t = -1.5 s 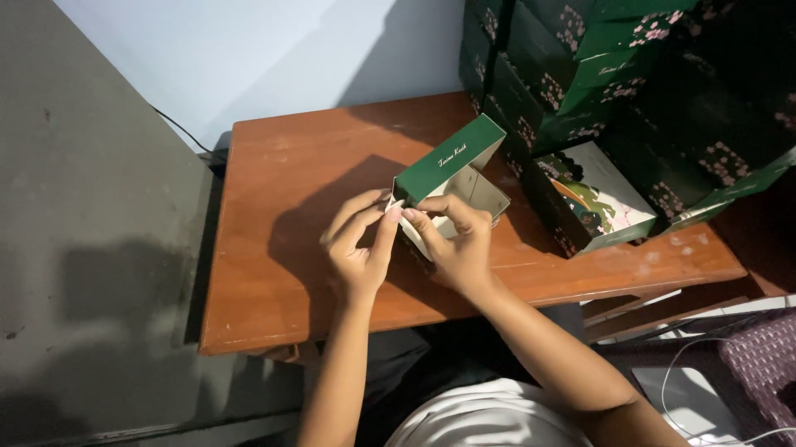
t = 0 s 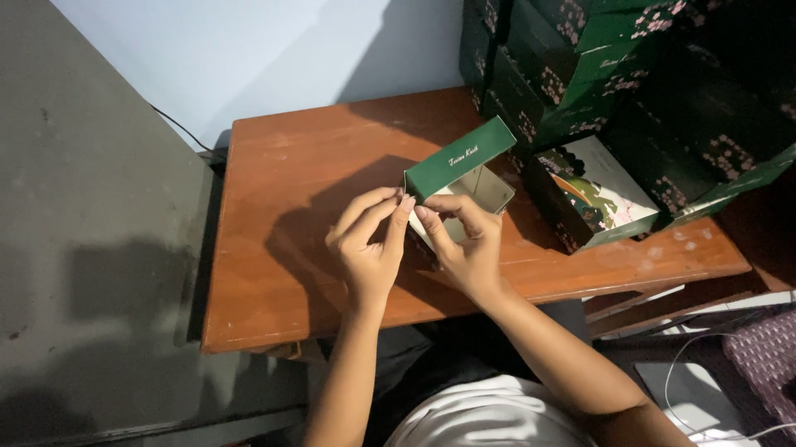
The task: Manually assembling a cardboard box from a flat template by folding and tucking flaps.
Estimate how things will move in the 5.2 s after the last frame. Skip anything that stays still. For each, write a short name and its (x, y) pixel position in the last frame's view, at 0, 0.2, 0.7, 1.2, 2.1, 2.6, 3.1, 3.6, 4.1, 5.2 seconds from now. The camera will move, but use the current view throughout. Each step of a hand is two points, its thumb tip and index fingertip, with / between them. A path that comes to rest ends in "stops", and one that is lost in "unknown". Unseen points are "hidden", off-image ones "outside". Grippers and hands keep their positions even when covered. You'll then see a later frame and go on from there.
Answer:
green floral cardboard box: (458, 189) (463, 193) (466, 195) (463, 195) (427, 194) (424, 196) (429, 197) (427, 200) (439, 226) (450, 238)
left hand: (410, 197)/(406, 200) (407, 197)/(405, 197) (411, 199)/(406, 209) (408, 201)/(400, 186) (367, 143)/(370, 130) (363, 145)/(362, 155) (384, 170)/(362, 156) (373, 171)/(369, 206) (366, 209)/(377, 178) (406, 299)/(394, 215)
right hand: (419, 206)/(424, 201) (422, 205)/(422, 202) (415, 206)/(416, 205) (418, 201)/(413, 196) (472, 180)/(464, 162) (484, 176)/(466, 156) (483, 169)/(475, 160) (473, 177)/(473, 162) (486, 197)/(474, 173) (502, 268)/(477, 217)

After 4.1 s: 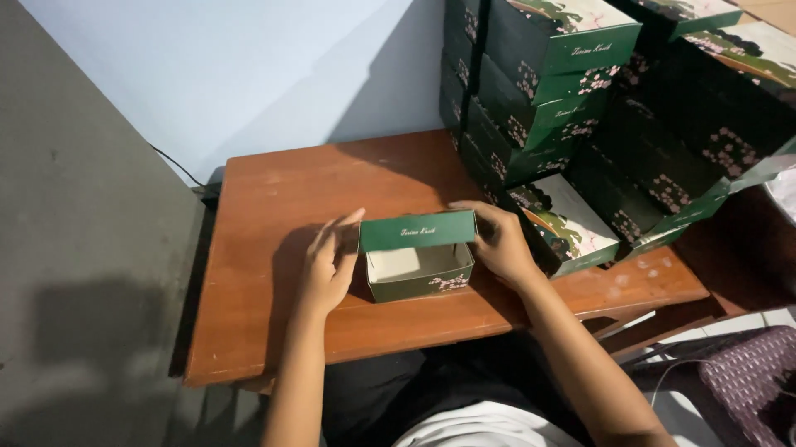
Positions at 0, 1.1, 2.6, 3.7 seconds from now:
green floral cardboard box: (419, 255) (429, 265) (426, 278) (581, 198)
left hand: (351, 239)/(361, 210) (390, 325)/(378, 245) (393, 321)/(377, 257) (401, 315)/(394, 271)
right hand: (462, 227)/(451, 205) (478, 292)/(453, 246) (456, 311)/(443, 261) (563, 249)/(616, 205)

